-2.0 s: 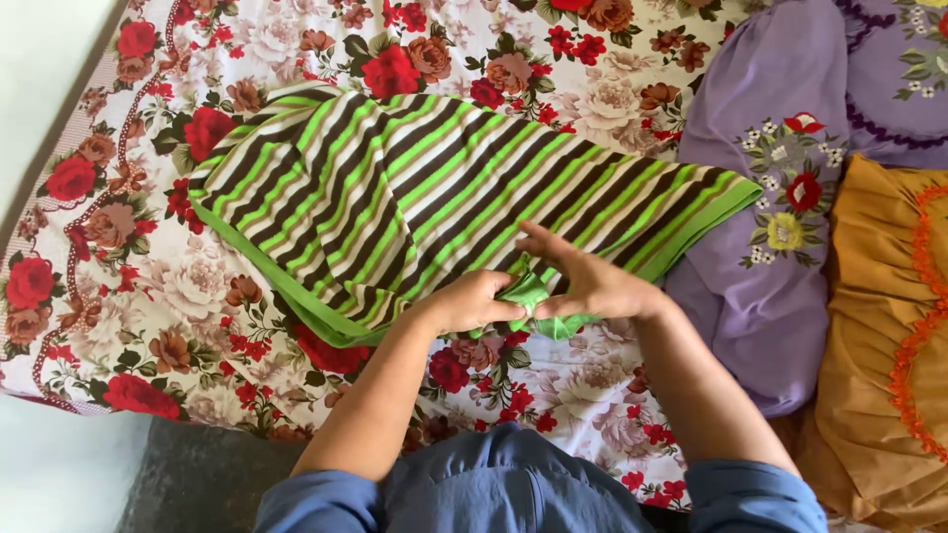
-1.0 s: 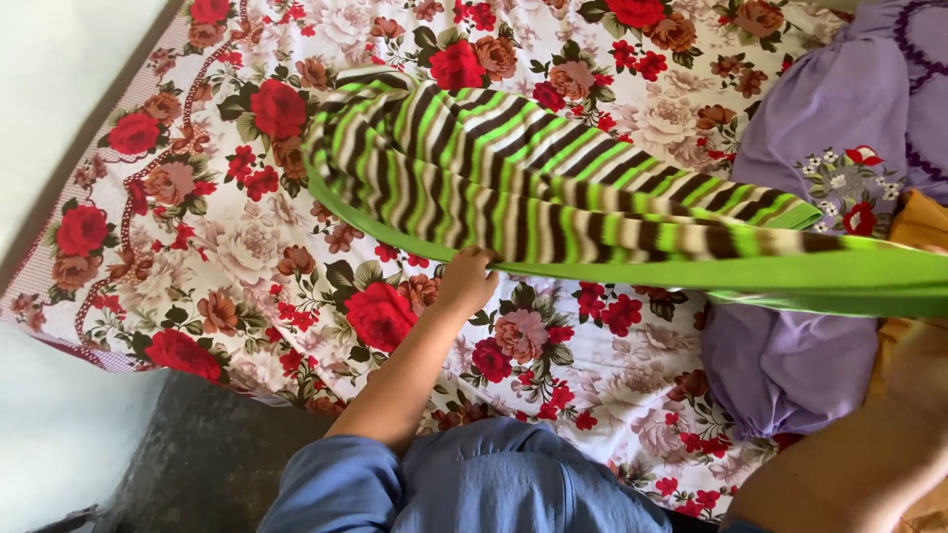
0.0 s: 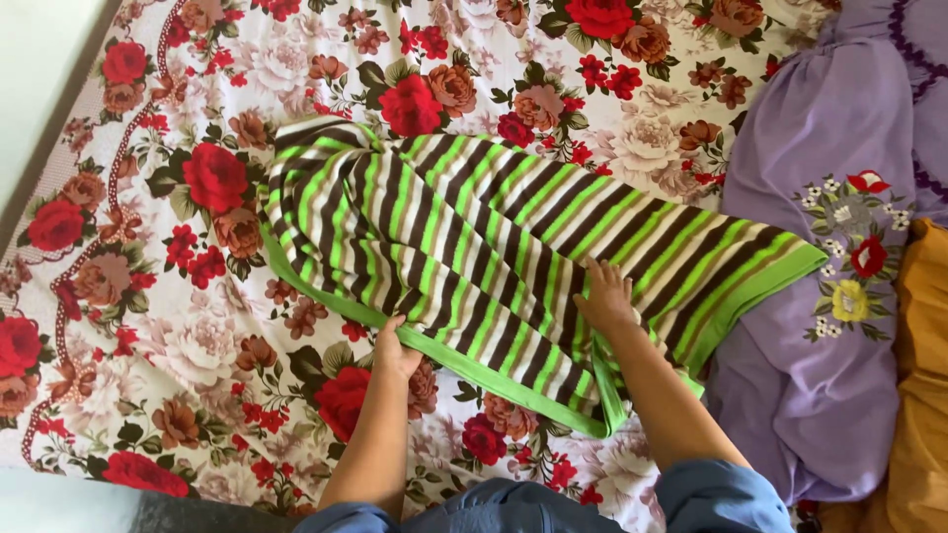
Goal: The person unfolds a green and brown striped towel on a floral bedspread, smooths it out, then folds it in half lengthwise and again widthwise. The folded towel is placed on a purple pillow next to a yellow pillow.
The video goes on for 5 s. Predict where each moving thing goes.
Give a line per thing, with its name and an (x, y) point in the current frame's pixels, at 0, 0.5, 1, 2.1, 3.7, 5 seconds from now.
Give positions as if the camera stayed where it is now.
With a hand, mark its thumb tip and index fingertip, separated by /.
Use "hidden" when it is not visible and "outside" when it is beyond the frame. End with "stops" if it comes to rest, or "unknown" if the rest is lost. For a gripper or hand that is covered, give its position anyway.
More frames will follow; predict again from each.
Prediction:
green and brown striped towel: (511, 266) (488, 286) (455, 295) (459, 288) (500, 314) (453, 274)
left hand: (405, 316)/(407, 313) (421, 299)/(403, 323) (405, 335)/(397, 343) (363, 302)/(372, 305) (71, 237)/(82, 209) (95, 337)/(93, 327)
right hand: (573, 299)/(586, 261) (567, 425)/(572, 422) (532, 268)/(548, 232) (566, 292)/(572, 301) (938, 323)/(921, 279) (703, 462)/(695, 423)

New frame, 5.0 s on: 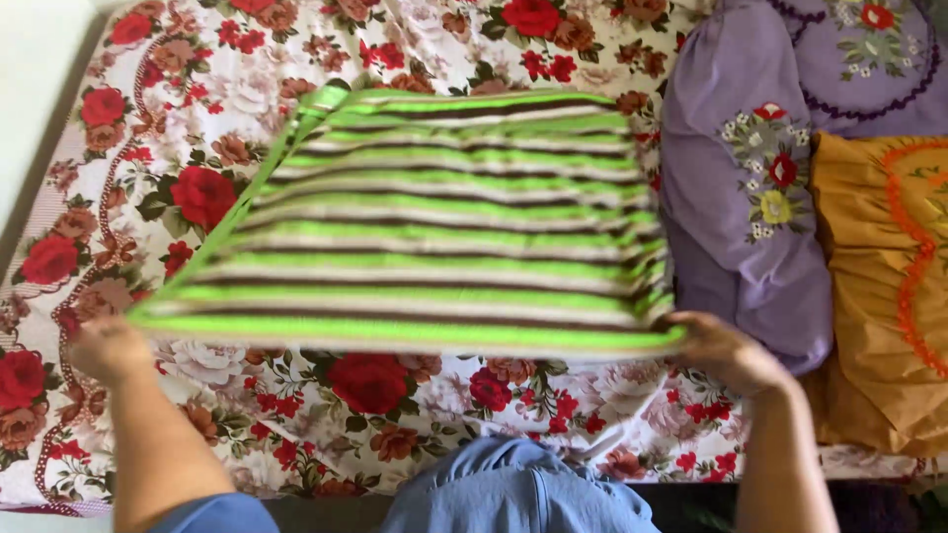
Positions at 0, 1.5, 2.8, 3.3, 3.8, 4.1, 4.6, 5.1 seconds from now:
green and brown striped towel: (444, 230) (434, 249) (435, 257) (467, 290) (453, 270) (468, 262) (479, 229) (479, 236)
left hand: (116, 338)/(113, 329) (519, 406)/(529, 375) (521, 383)/(518, 383) (585, 425)/(579, 422) (392, 233)/(378, 217) (361, 167)/(343, 155) (338, 126)/(298, 127) (298, 133)/(292, 126)
right hand: (683, 352)/(671, 326) (585, 385)/(593, 390) (592, 372)/(612, 362) (666, 406)/(675, 383) (586, 239)/(605, 205) (563, 173)/(578, 143) (588, 131)/(612, 129) (639, 137)/(646, 134)

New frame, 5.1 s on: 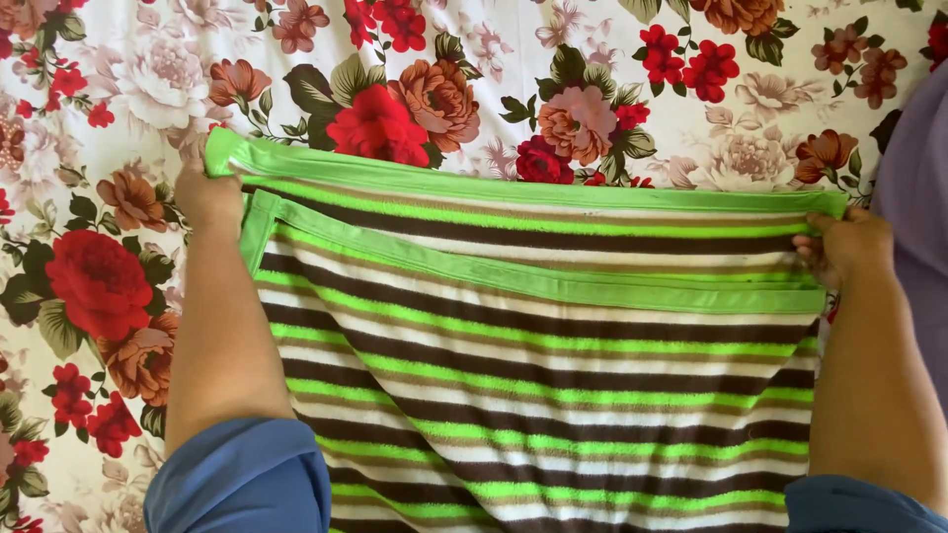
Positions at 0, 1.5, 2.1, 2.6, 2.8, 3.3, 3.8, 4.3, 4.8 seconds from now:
green and brown striped towel: (526, 385) (525, 391) (500, 389) (495, 361) (505, 347) (521, 371) (530, 335) (521, 373) (521, 373)
left hand: (234, 175)/(222, 161) (215, 152)/(186, 121) (418, 311)/(376, 263) (359, 434)/(312, 402) (308, 462)/(264, 441) (228, 530)/(174, 506) outside (167, 476)/(161, 452) (94, 407)/(96, 397)
right hand: (811, 213)/(825, 210) (823, 219)/(854, 185) (723, 311)/(766, 279) (774, 444)/(816, 438) (750, 476)/(779, 479) outside outside outside (193, 432)/(204, 401)

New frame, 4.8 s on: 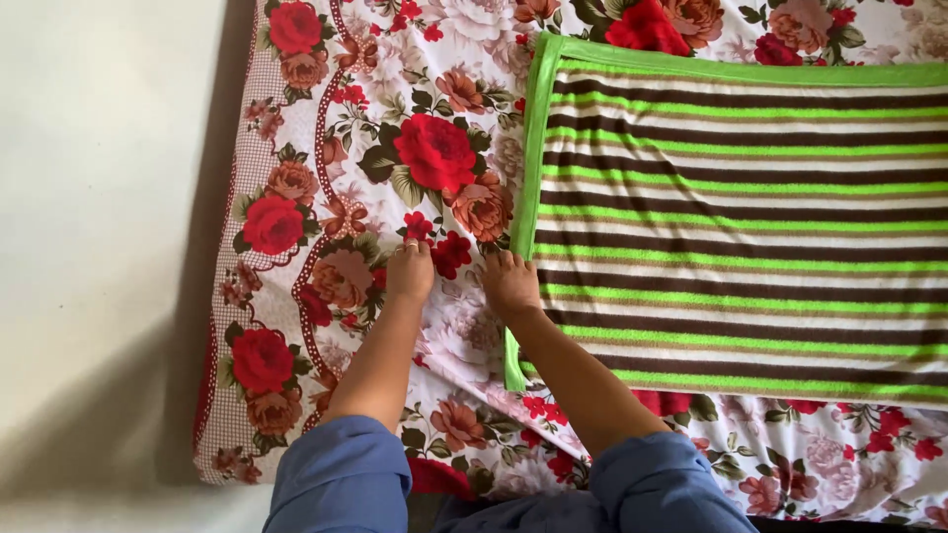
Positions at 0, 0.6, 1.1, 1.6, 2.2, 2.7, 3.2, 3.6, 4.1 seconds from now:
green and brown striped towel: (755, 230) (755, 230) (755, 230) (755, 230) (711, 233) (749, 235) (737, 240) (759, 242) (784, 249)
left hand: (423, 250)/(422, 244) (396, 249)/(366, 236) (360, 256)/(355, 257) (549, 342)/(529, 289) (673, 355)/(658, 374) (635, 324)/(617, 349) (567, 330)/(562, 343) (557, 354)/(541, 370) outside
right hand: (481, 283)/(491, 257) (466, 289)/(472, 283) (513, 306)/(512, 276) (580, 359)/(596, 320) (875, 365)/(881, 389) outside outside outside outside

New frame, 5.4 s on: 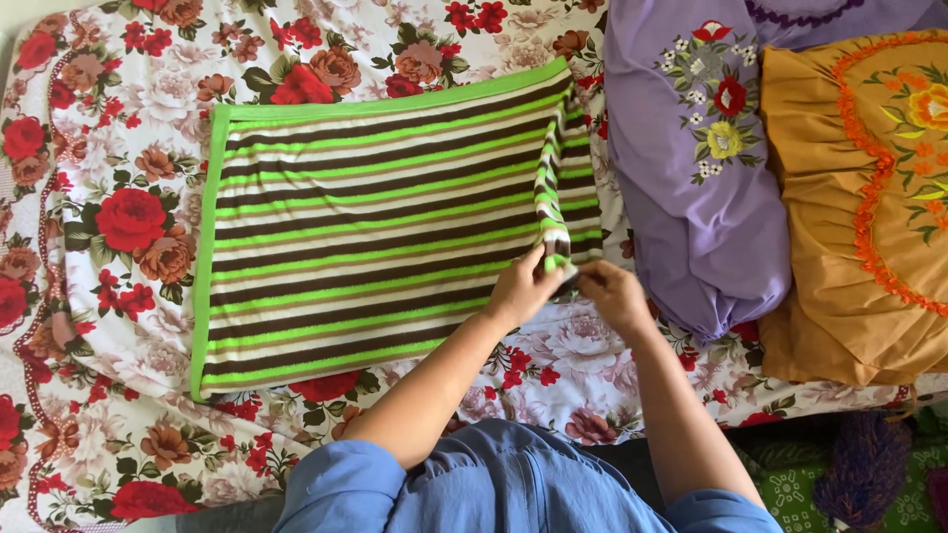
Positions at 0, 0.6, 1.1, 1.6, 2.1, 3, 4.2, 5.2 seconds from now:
green and brown striped towel: (393, 237) (401, 239) (403, 232) (403, 225) (398, 233) (335, 243) (380, 200) (413, 210)
left hand: (564, 277)/(552, 255) (540, 330)/(552, 313) (529, 359)/(537, 351) (448, 331)/(443, 361) (322, 332)/(330, 344) (118, 360)/(123, 349) (139, 201)/(164, 193) (362, 189)/(362, 182)
right hand: (578, 283)/(574, 272) (625, 304)/(617, 309) (631, 333)/(639, 331) (590, 309)/(590, 301) (628, 327)/(636, 282) (679, 273)/(696, 249) (624, 131)/(627, 128) (499, 171)/(501, 161)

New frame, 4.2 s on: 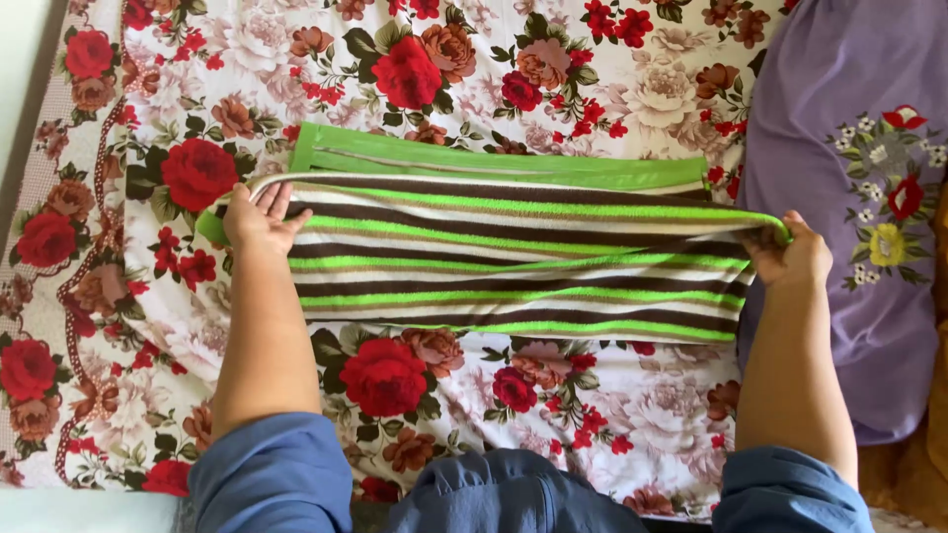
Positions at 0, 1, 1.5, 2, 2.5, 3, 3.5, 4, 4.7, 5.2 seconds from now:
green and brown striped towel: (504, 244) (504, 235) (505, 229) (510, 221) (510, 221) (512, 235) (505, 229) (501, 223) (500, 222) (508, 232)
left hand: (236, 192)/(261, 184) (453, 199)/(453, 190) (441, 158)/(440, 158) (546, 231)/(534, 195) (538, 234)/(524, 190) (389, 181)/(383, 162) (379, 166)/(380, 157) (403, 153)/(405, 146) (373, 141)/(371, 138) (310, 161)/(279, 154)
right hand: (783, 216)/(786, 213) (604, 208)/(607, 197) (621, 167)/(626, 165) (565, 223)/(571, 185) (558, 202)/(573, 167) (516, 224)/(529, 189) stops

